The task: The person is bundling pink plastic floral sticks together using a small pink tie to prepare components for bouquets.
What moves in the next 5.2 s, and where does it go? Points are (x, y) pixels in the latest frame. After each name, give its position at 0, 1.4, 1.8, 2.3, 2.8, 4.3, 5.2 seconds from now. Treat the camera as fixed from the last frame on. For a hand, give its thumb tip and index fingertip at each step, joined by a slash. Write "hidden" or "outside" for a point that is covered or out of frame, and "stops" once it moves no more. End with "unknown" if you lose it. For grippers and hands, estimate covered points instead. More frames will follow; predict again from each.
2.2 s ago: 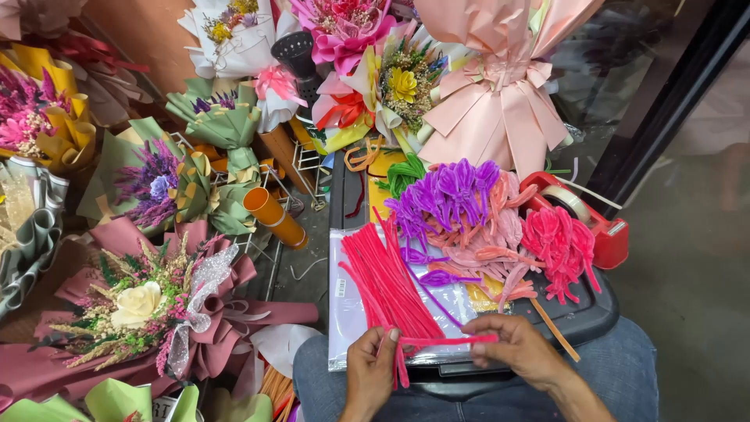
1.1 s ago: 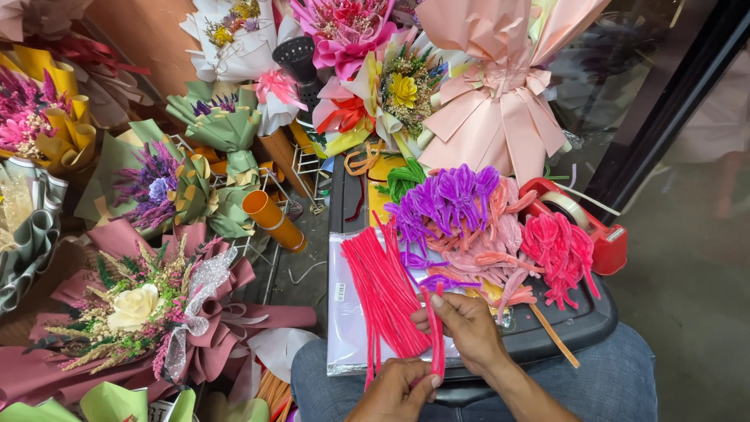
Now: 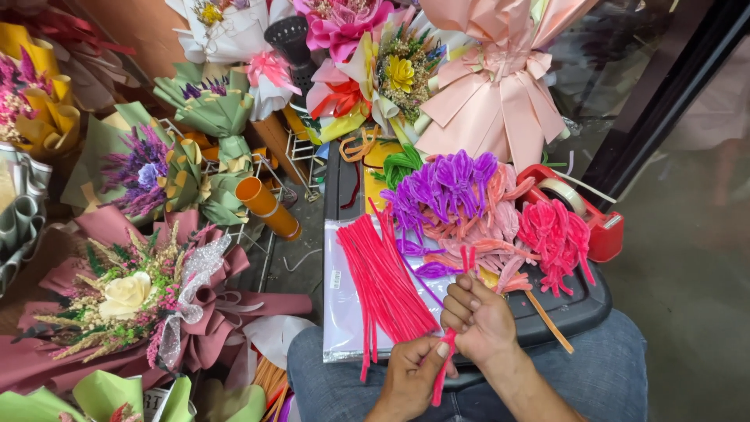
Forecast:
small bundle of pink pipe cleaners: (450, 336) (434, 330) (415, 347) (427, 333) (427, 334) (437, 332) (451, 333)
left hand: (445, 346)/(453, 366) (422, 346)/(431, 344) (421, 356)/(430, 354) (421, 342)/(426, 336) (418, 339)/(423, 341) (427, 348)/(428, 340) (449, 351)/(449, 339)
right hand: (468, 274)/(469, 286) (445, 329)/(439, 335) (428, 348)/(424, 337) (432, 321)/(441, 336) (438, 335)/(430, 337) (449, 295)/(448, 324) (449, 343)/(443, 347)

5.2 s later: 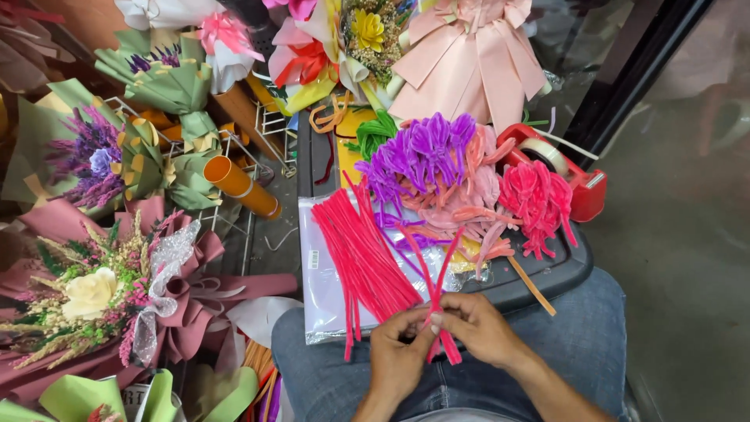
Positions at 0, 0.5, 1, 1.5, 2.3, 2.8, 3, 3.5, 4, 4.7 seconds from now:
left hand: (434, 329)/(434, 316) (422, 328)/(426, 338) (422, 341)/(423, 345) (424, 330)/(432, 340) (417, 352)/(433, 353) (422, 346)/(430, 348) (430, 333)/(438, 348) (417, 331)/(427, 340) (423, 336)/(426, 349) (414, 336)/(414, 347)
right hand: (434, 320)/(429, 325) (431, 321)/(424, 327) (431, 331)/(436, 337) (427, 312)/(424, 318) (431, 324)/(432, 330) (428, 317)/(427, 325) (429, 302)/(427, 311) (440, 331)/(444, 328) (427, 319)/(432, 320) (426, 308)/(430, 319)

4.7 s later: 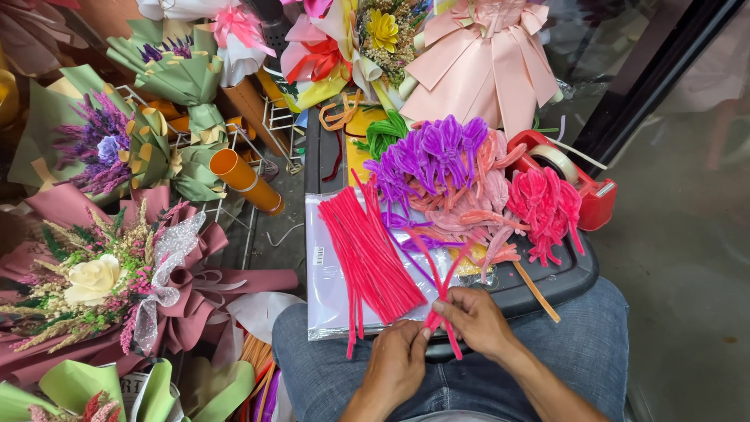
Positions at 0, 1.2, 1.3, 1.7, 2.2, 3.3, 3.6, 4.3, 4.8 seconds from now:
left hand: (424, 334)/(423, 345) (433, 320)/(440, 347) (438, 323)/(446, 346) (441, 328)/(450, 342) (442, 336)/(441, 355) (449, 341)/(452, 353) (433, 329)/(441, 330) (435, 330)/(443, 336) (439, 351)/(450, 349)
right hand: (437, 308)/(440, 319) (444, 307)/(439, 302) (444, 306)/(440, 303) (439, 309)/(441, 309) (439, 310)/(441, 320) (445, 297)/(446, 319) (447, 317)/(443, 316) (438, 314)/(435, 314) (448, 306)/(447, 316)

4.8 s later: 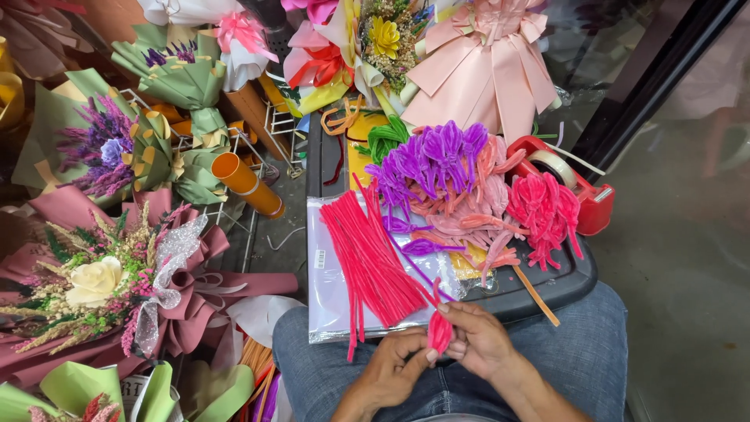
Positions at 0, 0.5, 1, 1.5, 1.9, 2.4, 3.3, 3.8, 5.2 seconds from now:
small bundle of pink pipe cleaners: (439, 328) (442, 326) (441, 323) (436, 322) (437, 325) (438, 325) (443, 301) (441, 298) (436, 274)
left hand: (436, 354)/(446, 353) (437, 350)/(446, 345) (436, 349)/(443, 347) (424, 345)/(428, 338) (425, 347)/(431, 346) (428, 345)/(437, 342) (445, 327)/(454, 324) (442, 322)/(449, 318) (445, 300)/(452, 305)
right hand: (444, 310)/(444, 319) (452, 309)/(446, 310) (455, 302)/(448, 308) (449, 312)/(447, 296) (445, 331)/(446, 302) (448, 321)/(445, 317) (454, 308)/(446, 290) (454, 315)/(451, 294) (451, 312)/(450, 300)

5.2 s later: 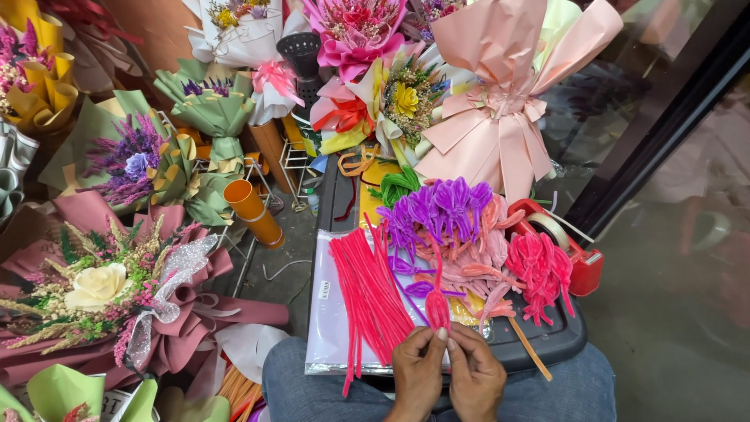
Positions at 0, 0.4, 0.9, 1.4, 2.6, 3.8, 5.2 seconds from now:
small bundle of pink pipe cleaners: (437, 308) (435, 305) (433, 313) (433, 340) (435, 347) (436, 335) (441, 365)
left hand: (444, 334)/(450, 340) (439, 330)/(445, 336) (441, 338)/(451, 337) (430, 320)/(436, 318) (404, 316)/(432, 290) (431, 355)/(432, 337) (439, 370)/(440, 362)
right hand: (448, 347)/(448, 335) (447, 359)/(438, 340) (444, 344)/(431, 355) (447, 361)/(440, 373) (455, 368)/(450, 382) (448, 350)/(434, 357) (455, 375)/(462, 387)

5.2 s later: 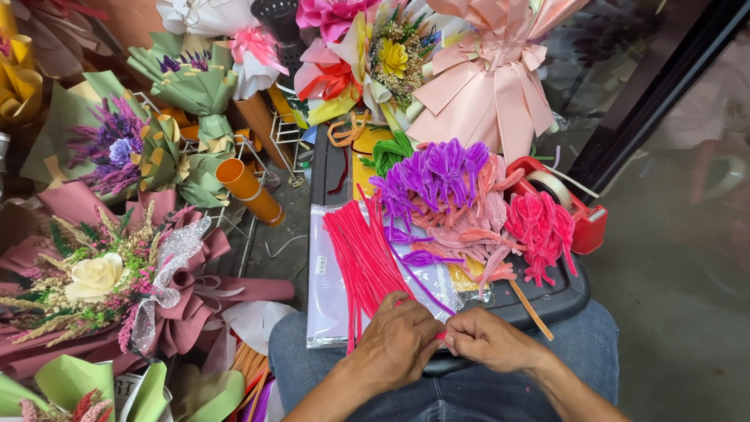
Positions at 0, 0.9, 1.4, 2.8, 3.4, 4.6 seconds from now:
small bundle of pink pipe cleaners: (441, 336) (435, 314) (425, 309) (432, 337) (438, 347) (432, 338)
left hand: (438, 342)/(439, 334) (419, 322)/(425, 322) (417, 320)/(419, 314) (421, 334)/(424, 337) (430, 349)/(433, 348) (431, 327)/(434, 324)
right hand: (456, 345)/(463, 356) (440, 328)/(432, 323) (429, 324)/(428, 321) (434, 326)/(437, 348) (442, 335)/(449, 363) (448, 356)/(427, 359)

